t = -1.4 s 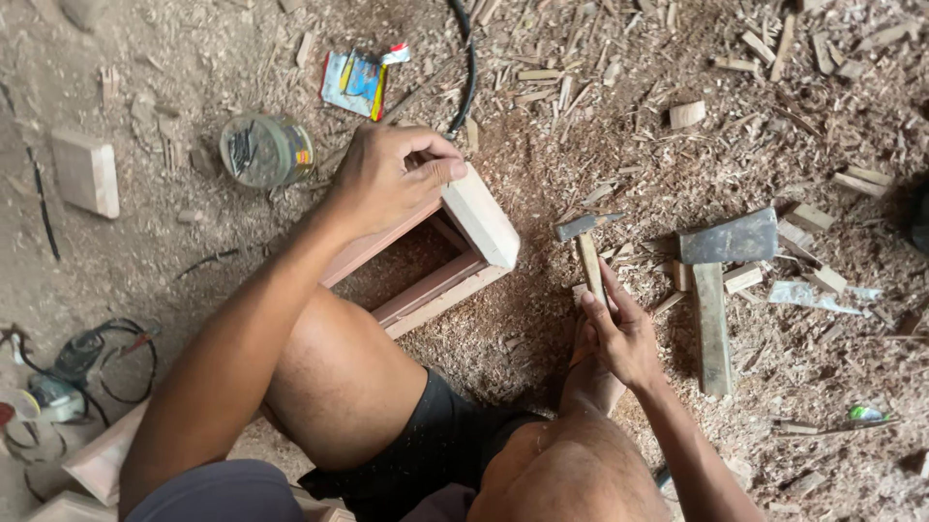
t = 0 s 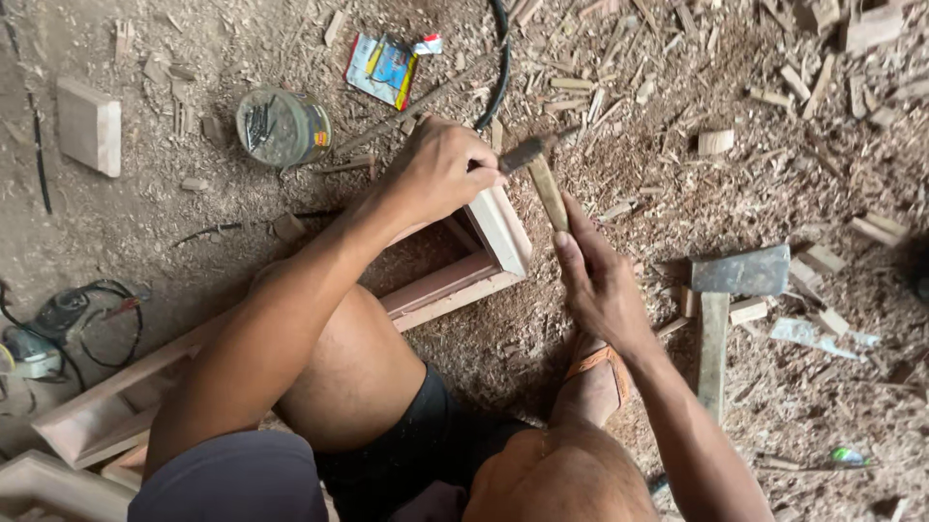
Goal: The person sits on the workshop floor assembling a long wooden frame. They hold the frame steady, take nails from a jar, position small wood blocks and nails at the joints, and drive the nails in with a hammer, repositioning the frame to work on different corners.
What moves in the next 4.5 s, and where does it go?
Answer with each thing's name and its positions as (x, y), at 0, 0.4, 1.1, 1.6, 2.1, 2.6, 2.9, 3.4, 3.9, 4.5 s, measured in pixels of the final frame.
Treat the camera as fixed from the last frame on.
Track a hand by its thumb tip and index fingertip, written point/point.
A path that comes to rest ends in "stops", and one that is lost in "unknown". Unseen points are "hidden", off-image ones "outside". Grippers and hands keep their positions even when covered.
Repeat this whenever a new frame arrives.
small wooden-handled hammer: (544, 186) (549, 177) (488, 188) (488, 176) (484, 180) (486, 176) (487, 176) (486, 179) (487, 173) (500, 164)
long narrow wooden frame: (203, 345) (209, 356) (212, 366) (216, 354) (209, 359) (203, 361) (209, 355) (208, 354) (207, 348) (200, 358)
left hand: (493, 174)/(487, 183) (487, 291)/(407, 181) (445, 272)/(410, 181) (465, 254)/(414, 174) (454, 267)/(405, 169) (469, 282)/(402, 171) (471, 275)/(412, 171) (436, 250)/(411, 164) (443, 245)/(417, 157) (411, 263)/(429, 161)
right hand: (580, 237)/(589, 196) (571, 238)/(583, 192) (537, 231)/(516, 186) (524, 227)/(514, 187) (515, 234)/(514, 183) (515, 230)/(516, 181) (516, 230)/(515, 181) (515, 232)/(514, 183) (515, 227)/(514, 178) (525, 209)/(519, 175)

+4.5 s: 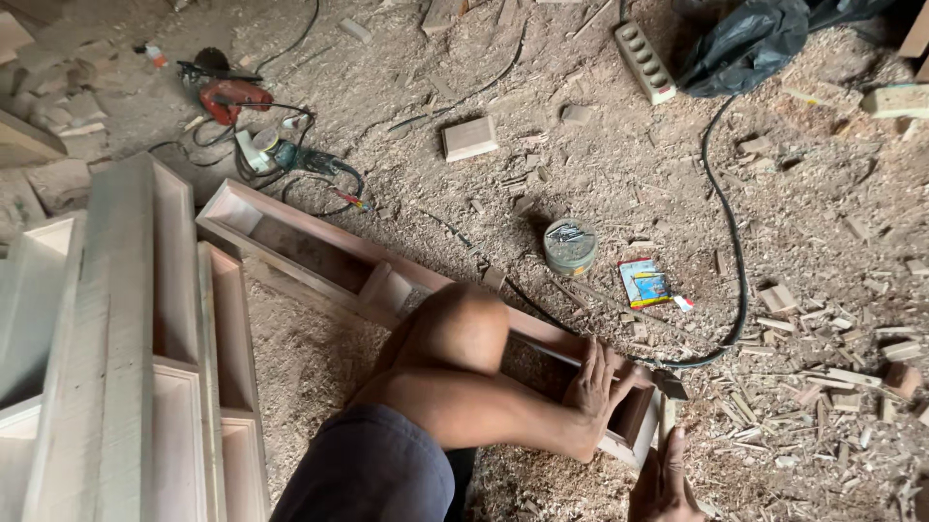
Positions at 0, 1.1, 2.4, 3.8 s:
small wooden-handled hammer: (668, 413) (742, 456) hidden (722, 270)
left hand: (556, 396)/(634, 366) (590, 472)/(673, 385) (671, 473)/(670, 457) (642, 447)/(650, 448)
right hand: (652, 453)/(676, 432) (698, 472)/(704, 464) (880, 138)/(910, 145) (696, 287)/(715, 306)

